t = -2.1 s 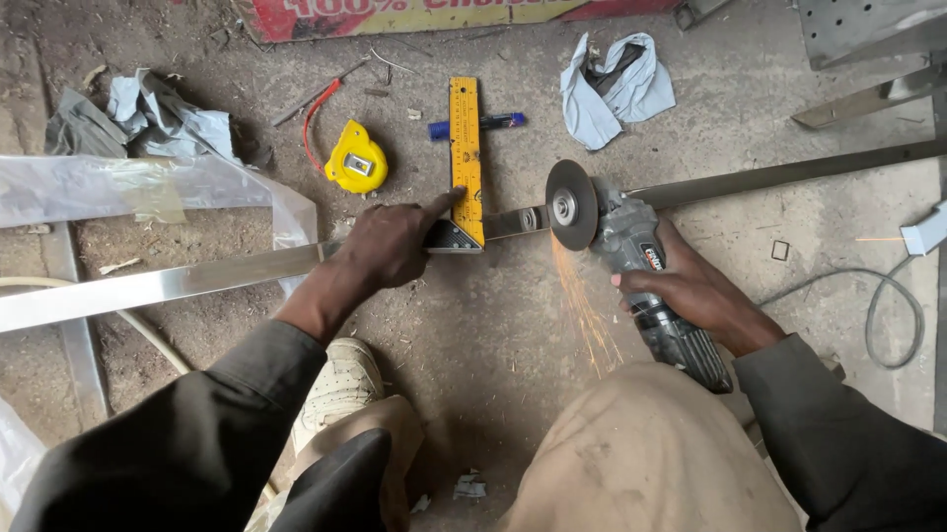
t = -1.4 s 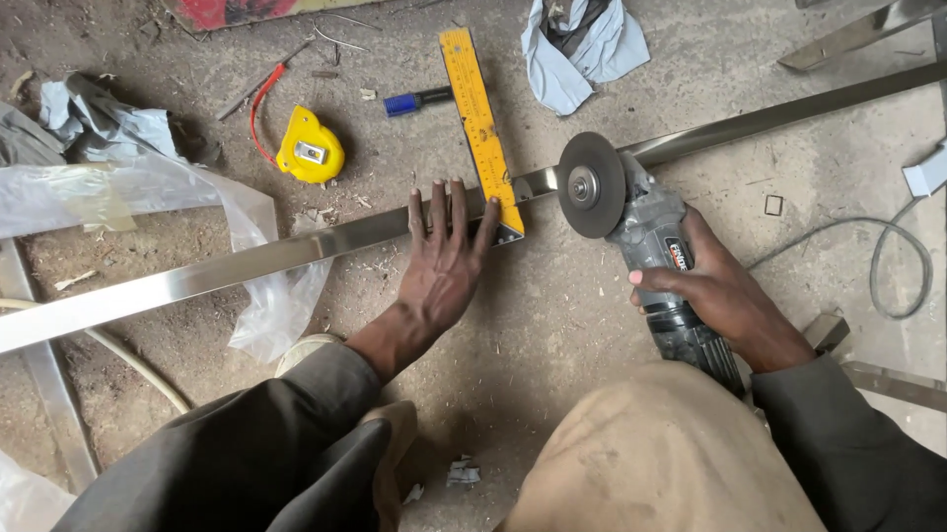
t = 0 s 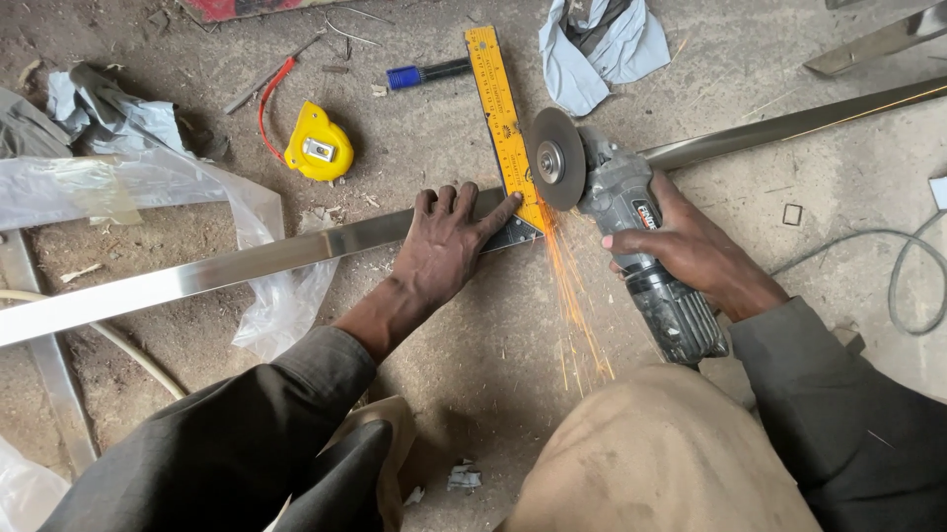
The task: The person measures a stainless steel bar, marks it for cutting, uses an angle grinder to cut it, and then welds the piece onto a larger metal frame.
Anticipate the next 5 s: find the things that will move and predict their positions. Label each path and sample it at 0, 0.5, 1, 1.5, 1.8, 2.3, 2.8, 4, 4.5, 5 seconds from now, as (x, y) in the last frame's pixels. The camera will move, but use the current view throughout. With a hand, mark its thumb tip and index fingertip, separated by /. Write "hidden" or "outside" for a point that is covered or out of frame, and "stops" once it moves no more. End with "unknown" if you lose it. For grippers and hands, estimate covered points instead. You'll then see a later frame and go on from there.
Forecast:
grey angle grinder: (624, 214) (642, 248) (632, 269) (626, 248) (623, 236) (618, 224) (626, 248) (620, 251) (682, 263) (695, 265)
yellow try square: (506, 142) (467, 151) (459, 156) (456, 156) (457, 156) (457, 156) (458, 158) (459, 157) (433, 109) (516, 143)
long stainless steel bar: (303, 250) (295, 252) (287, 256) (274, 258) (271, 258) (267, 261) (267, 263) (260, 263) (304, 258) (319, 252)
left hand: (481, 239)/(516, 193) (433, 266)/(470, 207) (419, 274)/(462, 210) (429, 267)/(462, 207) (430, 269)/(463, 208) (429, 270)/(465, 207) (429, 271)/(467, 208) (433, 269)/(458, 203) (445, 240)/(455, 154) (482, 242)/(529, 206)
right hand: (600, 233)/(634, 174) (616, 281)/(660, 213) (596, 306)/(649, 230) (582, 280)/(633, 209) (581, 261)/(628, 192) (579, 252)/(628, 185) (580, 261)/(628, 203) (582, 280)/(626, 205) (660, 291)/(691, 223) (675, 294)/(725, 229)

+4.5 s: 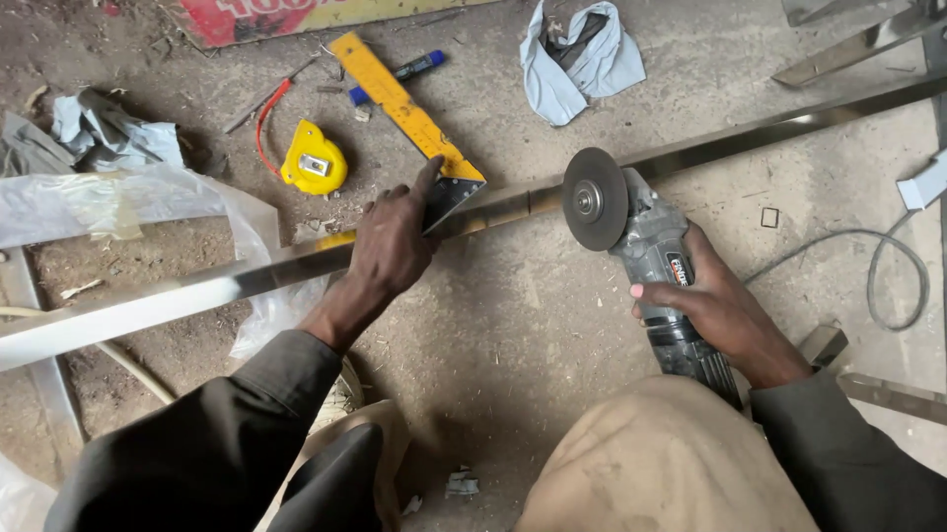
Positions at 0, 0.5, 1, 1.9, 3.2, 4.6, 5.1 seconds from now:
grey angle grinder: (654, 259) (666, 260) (654, 255) (614, 213) (612, 246) (604, 235) (596, 216)
yellow try square: (416, 123) (496, 152) (500, 151) (497, 145) (443, 166) stops
long stainless steel bar: (296, 266) (310, 260) (310, 259) (300, 258) (268, 268) (256, 273) (255, 279)
left hand: (432, 246)/(438, 164) (467, 247)/(511, 211) (500, 264)/(515, 209) (500, 264)/(516, 205) (422, 253)/(447, 220) (417, 255)/(445, 219) (436, 281)/(444, 224)
right hand: (634, 286)/(662, 222) (647, 286)/(693, 226) (634, 279)/(691, 214) (589, 228)/(639, 169) (579, 280)/(620, 212) (561, 263)/(601, 202) (552, 244)/(606, 181)

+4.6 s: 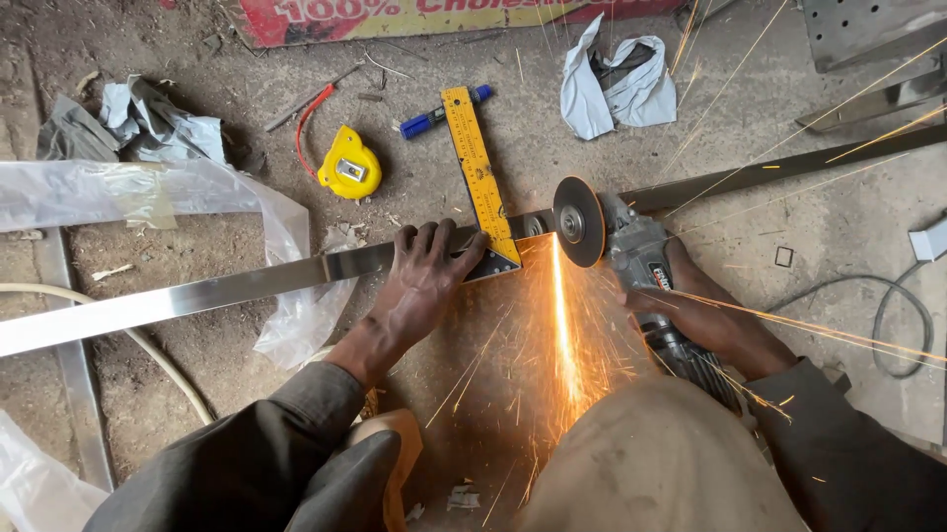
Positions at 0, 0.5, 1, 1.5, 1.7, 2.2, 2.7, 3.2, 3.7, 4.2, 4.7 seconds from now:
grey angle grinder: (642, 269) (637, 250) (655, 280) (682, 295) (664, 299) (642, 289) (639, 277) (635, 261) (633, 252) (634, 262) (635, 273)
yellow try square: (482, 186) (479, 187) (471, 161) (476, 155) (473, 160) stops
left hand: (451, 269)/(483, 237) (464, 295)/(479, 241) (431, 260)/(477, 196) (444, 254)/(491, 211) (428, 262)/(474, 215) (432, 268)/(474, 211) (436, 286)/(469, 214) (432, 282)/(470, 212) (430, 268)/(472, 211) stops
right hand: (601, 294)/(638, 235) (595, 275)/(646, 216) (622, 310)/(657, 245) (656, 339)/(690, 270) (642, 334)/(675, 264) (627, 314)/(649, 252) (595, 304)/(649, 236) (604, 284)/(641, 232) (609, 277)/(643, 221) (609, 287)/(639, 230) (612, 300)/(640, 240)

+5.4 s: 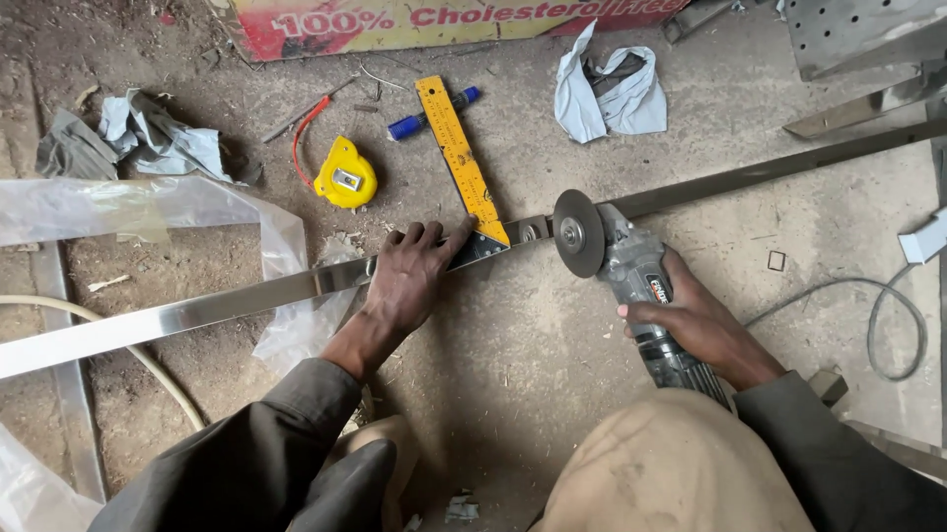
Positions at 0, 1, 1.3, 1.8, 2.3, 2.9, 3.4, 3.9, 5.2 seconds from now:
grey angle grinder: (638, 279) (625, 221) (627, 218) (583, 211) (537, 205) (533, 206) (824, 31) hidden hidden
yellow try square: (465, 170) (383, 144) (383, 144) (383, 144) (383, 144) (383, 144) (383, 144) (383, 144) hidden
long stainless steel bar: (287, 288) (269, 246) (269, 246) (269, 246) (269, 246) (269, 246) hidden hidden hidden
shorter stainless steel bar piece: hidden (780, 185) (780, 185) (780, 185) (768, 185) (818, 175) hidden hidden hidden
left hand: (426, 273)/(469, 222) (577, 340)/(625, 289) (587, 341)/(628, 289) (586, 323)/(554, 272) (548, 290)/(515, 244) (507, 291)/(481, 239) (289, 225)/(355, 207) unknown
right hand: (631, 305)/(649, 252) (639, 220)/(610, 219) (635, 219)/(605, 218) (581, 208)/(576, 200) (625, 194)/(627, 211) (705, 215)/(708, 217) outside unknown

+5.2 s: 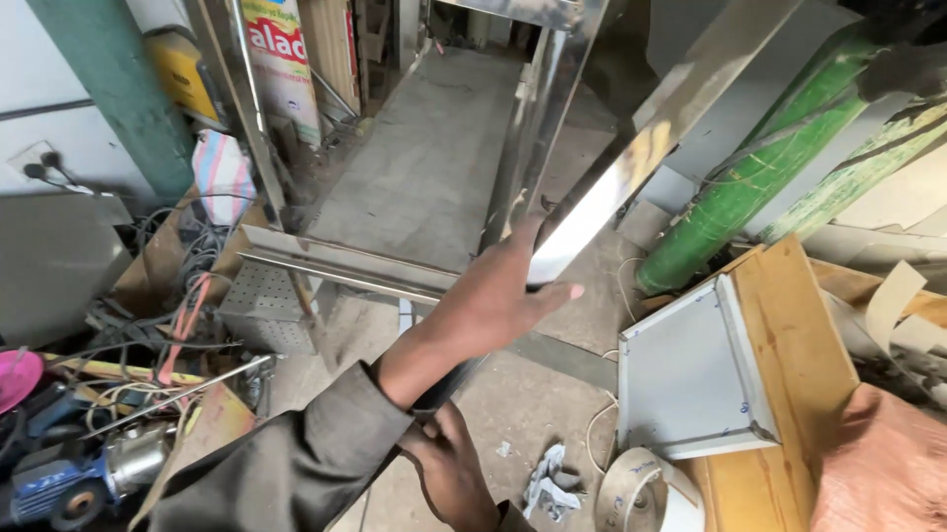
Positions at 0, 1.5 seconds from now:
shorter stainless steel bar piece: (577, 229) outside
left hand: (584, 289)/(558, 229) (653, 69)/(643, 65)
right hand: (388, 426)/(390, 410) outside

